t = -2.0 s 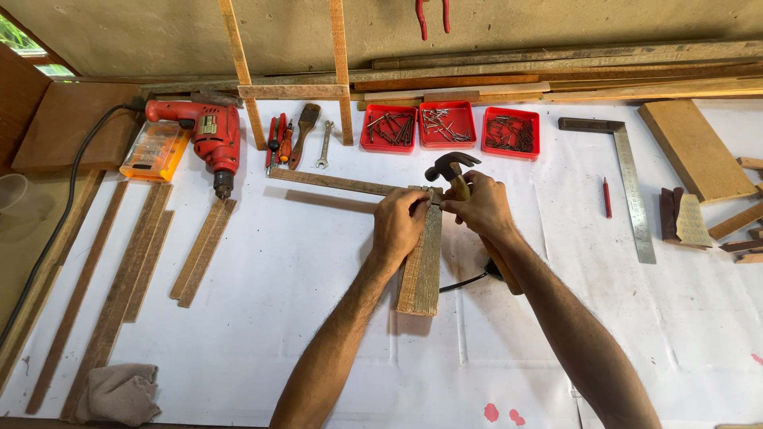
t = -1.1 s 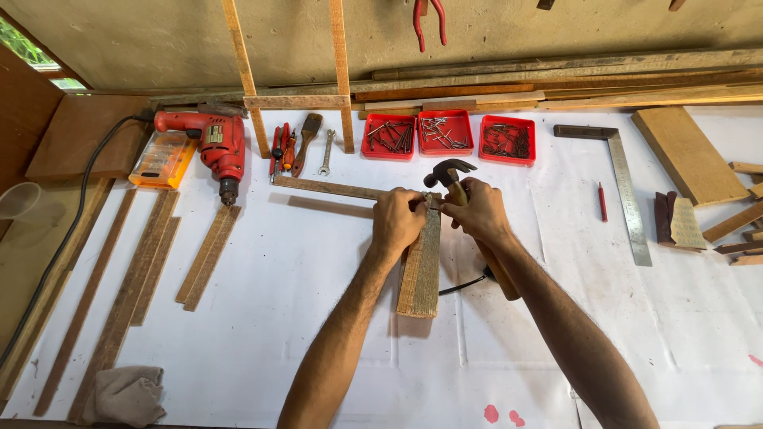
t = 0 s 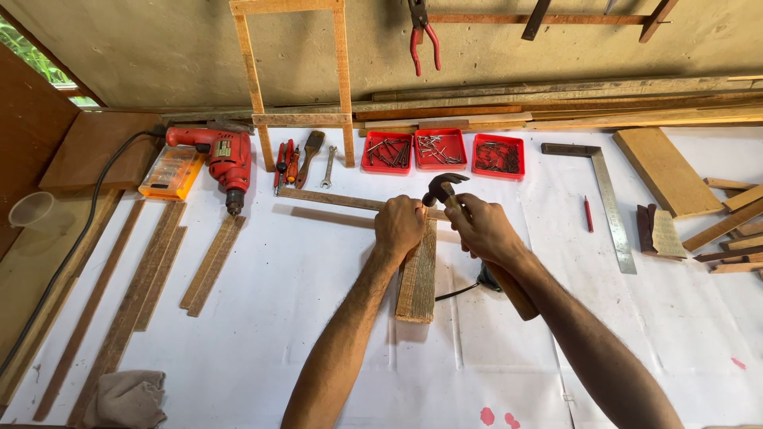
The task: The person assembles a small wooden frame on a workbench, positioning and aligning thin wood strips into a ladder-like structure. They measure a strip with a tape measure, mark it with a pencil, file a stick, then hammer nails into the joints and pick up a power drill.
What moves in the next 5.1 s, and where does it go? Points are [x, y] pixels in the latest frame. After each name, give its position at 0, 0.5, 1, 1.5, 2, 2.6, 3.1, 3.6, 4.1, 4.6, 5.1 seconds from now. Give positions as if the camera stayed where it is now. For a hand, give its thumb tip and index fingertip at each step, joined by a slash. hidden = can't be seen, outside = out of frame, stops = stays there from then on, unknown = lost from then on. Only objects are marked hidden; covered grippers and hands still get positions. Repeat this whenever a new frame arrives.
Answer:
claw hammer with wooden handle: [479, 242] [478, 233] [477, 234] [475, 242] [472, 227] [473, 228] [474, 229] [477, 236] stops
right hand: [450, 209]/[453, 208] [449, 200]/[452, 198] [446, 204]/[450, 206] [444, 211]/[452, 218] [449, 224]/[457, 210] [449, 224]/[457, 209] [451, 224]/[459, 210] [449, 210]/[451, 197] [444, 214]/[444, 203] stops

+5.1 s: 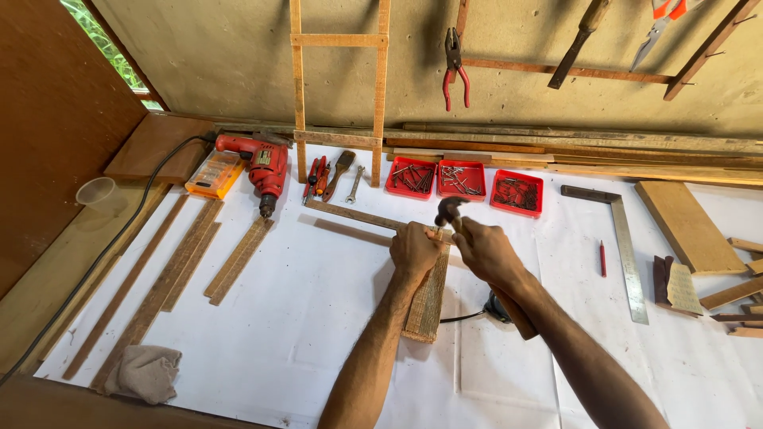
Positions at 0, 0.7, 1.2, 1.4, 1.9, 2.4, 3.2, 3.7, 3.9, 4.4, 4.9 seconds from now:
claw hammer with wooden handle: [485, 262] [485, 266] [483, 267] [484, 266] [499, 255] [510, 262] [529, 268] [531, 267] [517, 271] [504, 278] [502, 274]
long thin wood strip: [395, 225] [395, 226] [394, 225] [394, 224] [400, 225] [410, 225] [420, 226] stops
short thin wood strip: [423, 287] [424, 288] [422, 287] [423, 286] [423, 286] [419, 287] [442, 291] stops
left hand: [441, 241]/[432, 240] [446, 241]/[430, 240] [443, 242]/[431, 239] [443, 239]/[427, 237] [445, 248]/[430, 234] [441, 248]/[430, 236] [460, 252]/[447, 242] [460, 255]/[448, 252] stops
right hand: [456, 235]/[459, 235] [454, 239]/[458, 243] [455, 239]/[459, 233] [457, 237]/[458, 233] [469, 243]/[489, 243] [476, 240]/[493, 238] [495, 246]/[511, 246] [504, 242]/[514, 243] [490, 242]/[493, 232] [478, 251]/[481, 243] [479, 244]/[483, 234]

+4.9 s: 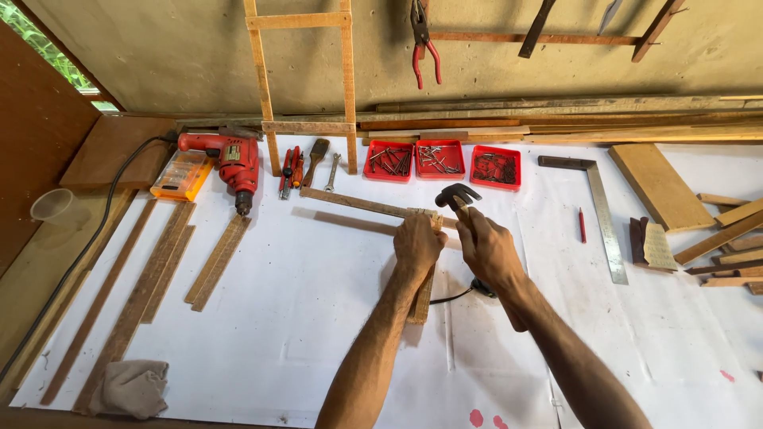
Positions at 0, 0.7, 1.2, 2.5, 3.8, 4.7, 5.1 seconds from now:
claw hammer with wooden handle: [486, 253] [483, 259] [483, 258] [550, 259] [534, 253] stops
long thin wood strip: [397, 212] [397, 211] [397, 212] [405, 214] [395, 214] [320, 284] [275, 291]
short thin wood strip: [429, 274] [428, 274] [428, 275] [432, 268] [418, 263] [363, 230] [314, 236]
left hand: [445, 234]/[431, 232] [445, 237]/[431, 233] [445, 236]/[432, 235] [447, 223]/[434, 216] [427, 213]/[425, 212] [335, 222]/[341, 229] [278, 234]/[281, 240]
right hand: [461, 225]/[465, 214] [455, 231]/[459, 230] [457, 228]/[461, 225] [524, 238]/[535, 229] [469, 235]/[480, 224] [395, 248]/[399, 238] [337, 245]/[341, 234]

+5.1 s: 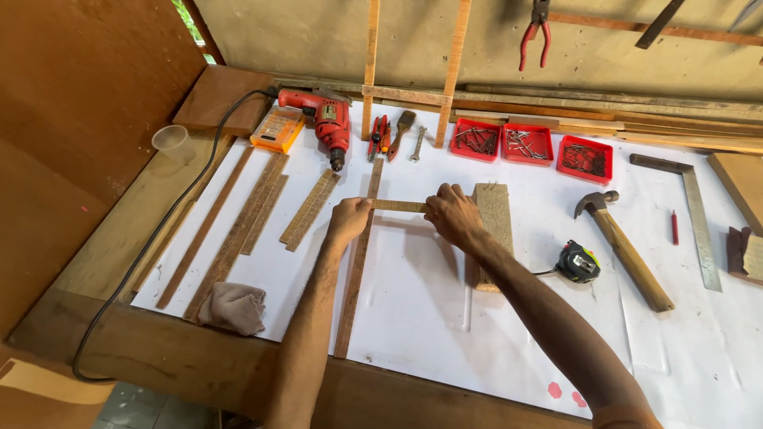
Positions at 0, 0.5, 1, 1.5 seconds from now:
long thin wood strip: [360, 253] [360, 256] [371, 240] [362, 241]
short thin wood strip: [403, 206] [395, 211] [419, 215] [408, 217]
thick wooden block: [494, 236] [494, 236] [498, 240] [506, 190]
left hand: [370, 199]/[368, 207] [367, 200]/[366, 206] [445, 221]/[441, 201] [474, 217]/[470, 198]
right hand: [426, 217]/[431, 207] [422, 224]/[425, 209] [474, 233]/[506, 195] [497, 205]/[500, 164]

